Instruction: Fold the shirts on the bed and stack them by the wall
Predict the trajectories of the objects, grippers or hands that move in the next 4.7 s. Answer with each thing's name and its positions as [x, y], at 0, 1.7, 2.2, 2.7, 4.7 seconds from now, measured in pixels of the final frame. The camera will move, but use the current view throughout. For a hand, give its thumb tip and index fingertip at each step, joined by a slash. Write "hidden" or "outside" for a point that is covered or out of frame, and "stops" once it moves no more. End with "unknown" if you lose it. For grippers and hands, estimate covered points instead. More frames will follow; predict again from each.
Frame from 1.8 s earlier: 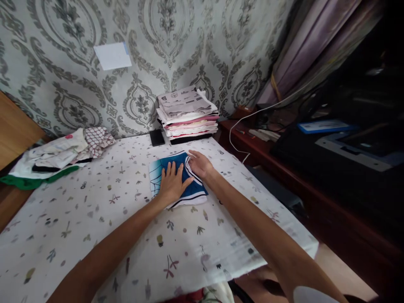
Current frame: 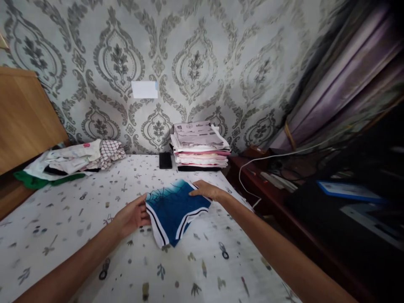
blue jersey with white trim: [175, 209] [208, 132] [204, 133] stops
white graffiti-print T-shirt: [80, 155] [90, 145] [88, 157] [81, 197] [123, 263]
left hand: [151, 195]/[152, 199] [86, 142]/[88, 141] unknown
right hand: [188, 193]/[189, 192] [194, 133]/[193, 131] [161, 130]/[159, 125] [130, 160]/[133, 160] [183, 201]/[184, 195]

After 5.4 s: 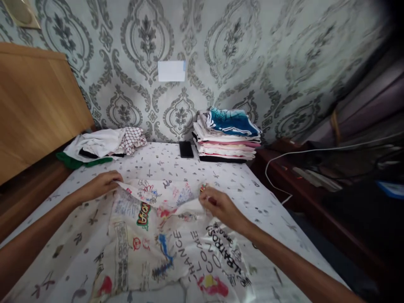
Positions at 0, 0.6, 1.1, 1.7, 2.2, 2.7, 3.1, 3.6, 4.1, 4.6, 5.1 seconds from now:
white graffiti-print T-shirt: [169, 240] [171, 219] [167, 220] [168, 219] [168, 219] [150, 230] [149, 225] [152, 222] [153, 221] [151, 216] [152, 215]
left hand: [119, 184]/[122, 185] [131, 157]/[129, 160] [127, 155]/[128, 157] [124, 199]/[117, 204] [120, 225]/[117, 225] [83, 224]/[86, 218] [124, 169]/[121, 167] [114, 147]/[112, 148] [119, 158]/[120, 155] [154, 154]/[156, 150] [170, 148]/[172, 150]
right hand: [199, 199]/[202, 205] [193, 151]/[193, 153] [175, 163]/[171, 158] [217, 219]/[223, 217] [222, 251]/[219, 249] [216, 273]/[231, 289] [186, 168]/[183, 167] [176, 155]/[174, 155] [172, 155]/[168, 147] [185, 175]/[182, 170] [190, 173]/[190, 175]

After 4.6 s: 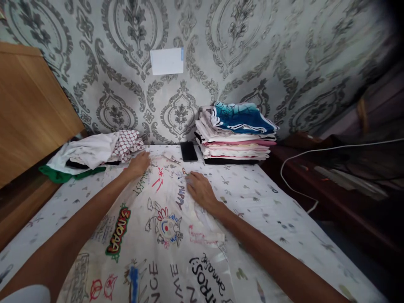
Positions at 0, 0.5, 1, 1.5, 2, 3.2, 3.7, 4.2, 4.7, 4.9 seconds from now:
left hand: [151, 160]/[153, 154] [169, 152]/[172, 153] unknown
right hand: [188, 184]/[185, 177] [194, 181]/[195, 183] [199, 180]/[196, 178] [199, 180]/[193, 174] [140, 198]/[136, 196] [116, 184]/[116, 180] [113, 191]/[110, 187] [102, 216]/[94, 210] [110, 209]/[100, 203] [104, 212]/[98, 208]

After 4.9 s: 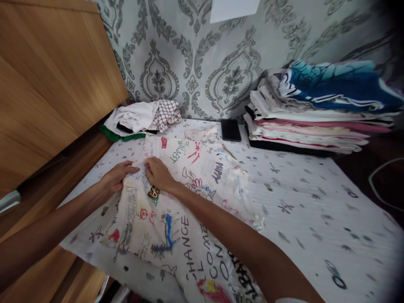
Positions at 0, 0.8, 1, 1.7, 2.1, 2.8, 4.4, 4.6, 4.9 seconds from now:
white graffiti-print T-shirt: [183, 196] [183, 196] [184, 196] [180, 204] [179, 201] [185, 210] [184, 207] [185, 200] [184, 201]
left hand: [142, 172]/[137, 165] [145, 149]/[140, 150] [143, 149]/[142, 149] [131, 190]/[126, 187] [126, 199]/[124, 187] [161, 221]/[171, 196] [250, 210]/[253, 188] [257, 213]/[262, 199] [226, 168]/[227, 165]
right hand: [147, 170]/[143, 166] [137, 180]/[134, 173] [137, 183]/[132, 176] [112, 246]/[118, 231] [114, 262]/[109, 256] [255, 255]/[243, 242] [336, 289]/[292, 289] [224, 175]/[215, 164] [234, 173]/[232, 161]

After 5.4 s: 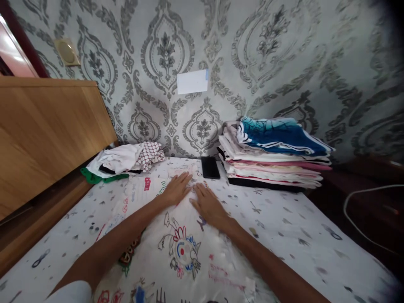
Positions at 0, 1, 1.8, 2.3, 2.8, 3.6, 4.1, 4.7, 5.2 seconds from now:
white graffiti-print T-shirt: [164, 248] [157, 260] [157, 272] [153, 267] [154, 239] [161, 236] [166, 240] [169, 232] [163, 230]
left hand: [191, 189]/[193, 178] [119, 239]/[120, 216] outside [85, 279]/[88, 275] [101, 251]/[101, 243] [109, 232]/[109, 223] [196, 221]/[199, 223] [202, 212]/[197, 215] [193, 208]/[190, 208]
right hand: [191, 198]/[191, 186] [188, 230]/[193, 210] outside outside [214, 284]/[225, 291] [239, 294]/[233, 287] [270, 299]/[249, 279] outside/[240, 293] [202, 259]/[196, 259]

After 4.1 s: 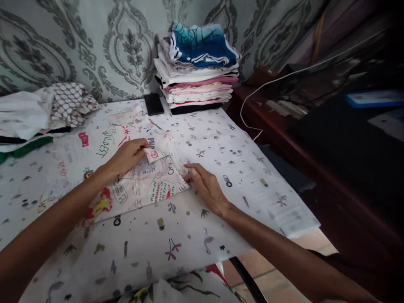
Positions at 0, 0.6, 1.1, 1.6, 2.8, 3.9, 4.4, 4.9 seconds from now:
white graffiti-print T-shirt: [117, 173] [119, 167] [114, 168] [115, 169] [108, 171] [114, 168] [125, 172] [120, 171]
left hand: [145, 150]/[148, 151] [147, 141]/[146, 146] [138, 141]/[138, 143] [108, 162]/[112, 149] [46, 200]/[42, 203] [74, 193]/[70, 174] [75, 139]/[80, 134] [62, 143]/[62, 144]
right hand: [192, 168]/[184, 167] [188, 183]/[179, 176] [150, 170]/[147, 173] [135, 168]/[137, 152] [124, 192]/[118, 176] [119, 195]/[109, 184] unknown

